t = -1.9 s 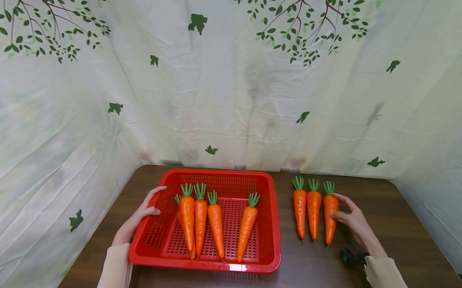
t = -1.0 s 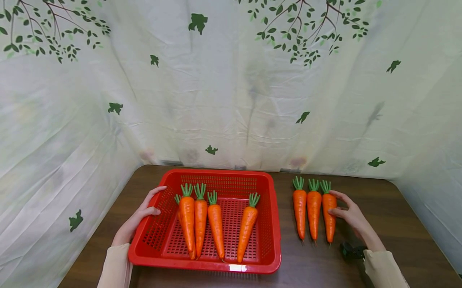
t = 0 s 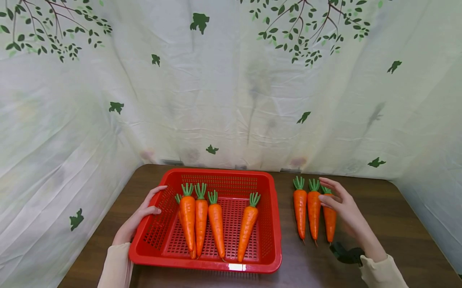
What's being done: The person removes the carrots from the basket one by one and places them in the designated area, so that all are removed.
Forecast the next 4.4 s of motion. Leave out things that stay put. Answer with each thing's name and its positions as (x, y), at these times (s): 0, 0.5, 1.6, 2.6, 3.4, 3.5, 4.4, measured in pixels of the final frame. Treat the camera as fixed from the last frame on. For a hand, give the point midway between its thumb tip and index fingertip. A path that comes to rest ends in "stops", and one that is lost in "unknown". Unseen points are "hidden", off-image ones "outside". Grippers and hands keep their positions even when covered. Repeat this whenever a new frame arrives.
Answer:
orange carrot with green top: (248, 227) (248, 227) (248, 227) (245, 227) (238, 225) (238, 225) (234, 224)
right hand: (312, 186) (291, 188) (241, 202) (236, 209) (228, 210) stops

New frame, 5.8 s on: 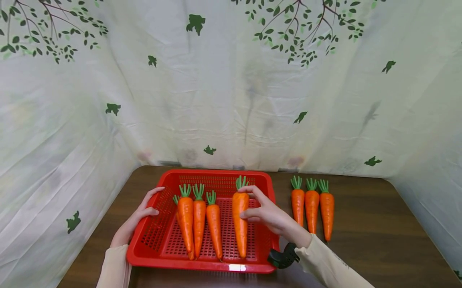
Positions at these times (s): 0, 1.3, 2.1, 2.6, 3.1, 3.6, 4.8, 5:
orange carrot with green top: (240, 218) (286, 219) (312, 225) (333, 226) (343, 224) (347, 221) (347, 215) (346, 214)
right hand: (233, 201) (281, 200) (307, 208) (330, 210) (340, 209) (344, 205) (341, 200) (339, 199)

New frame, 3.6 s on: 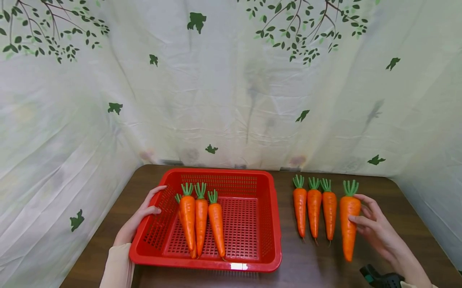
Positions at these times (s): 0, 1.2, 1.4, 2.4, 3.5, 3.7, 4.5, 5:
orange carrot with green top: (349, 221) (350, 215) (348, 214) (344, 212) stops
right hand: (347, 204) (343, 199) (341, 199) (337, 198) (341, 185) (335, 183) (286, 179) (249, 181)

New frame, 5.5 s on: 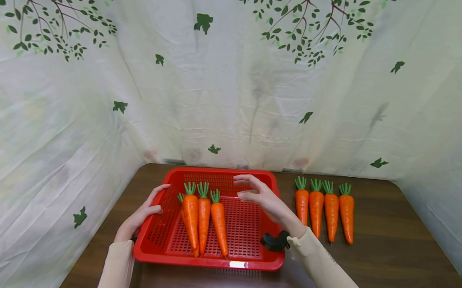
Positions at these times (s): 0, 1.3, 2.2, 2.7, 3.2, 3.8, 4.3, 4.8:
orange carrot with green top: (219, 223) (219, 223) (220, 223) (221, 221) (220, 216) (221, 211) (231, 205) (242, 205)
right hand: (230, 186) (210, 197) (205, 212) (208, 212) (209, 202) (212, 196) (223, 188) (234, 187)

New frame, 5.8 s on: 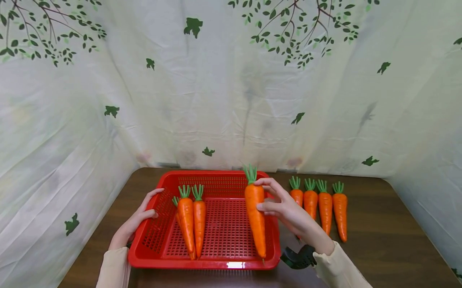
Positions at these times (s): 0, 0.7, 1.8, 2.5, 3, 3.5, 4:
orange carrot with green top: (256, 213) (278, 222) (304, 236) (312, 255) (313, 270) (312, 274) (312, 278)
right hand: (249, 193) (271, 202) (301, 216) (307, 236) (309, 255) unknown

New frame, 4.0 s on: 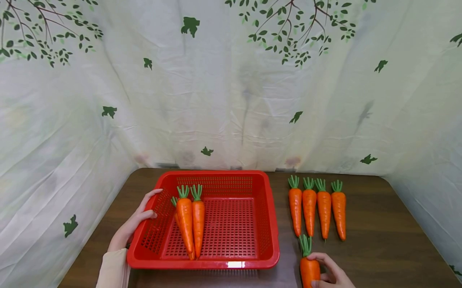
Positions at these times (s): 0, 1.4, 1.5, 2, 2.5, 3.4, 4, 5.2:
right hand: (304, 268) (302, 264) (303, 260) (302, 243) (285, 228) (240, 202) (214, 200) (180, 208)

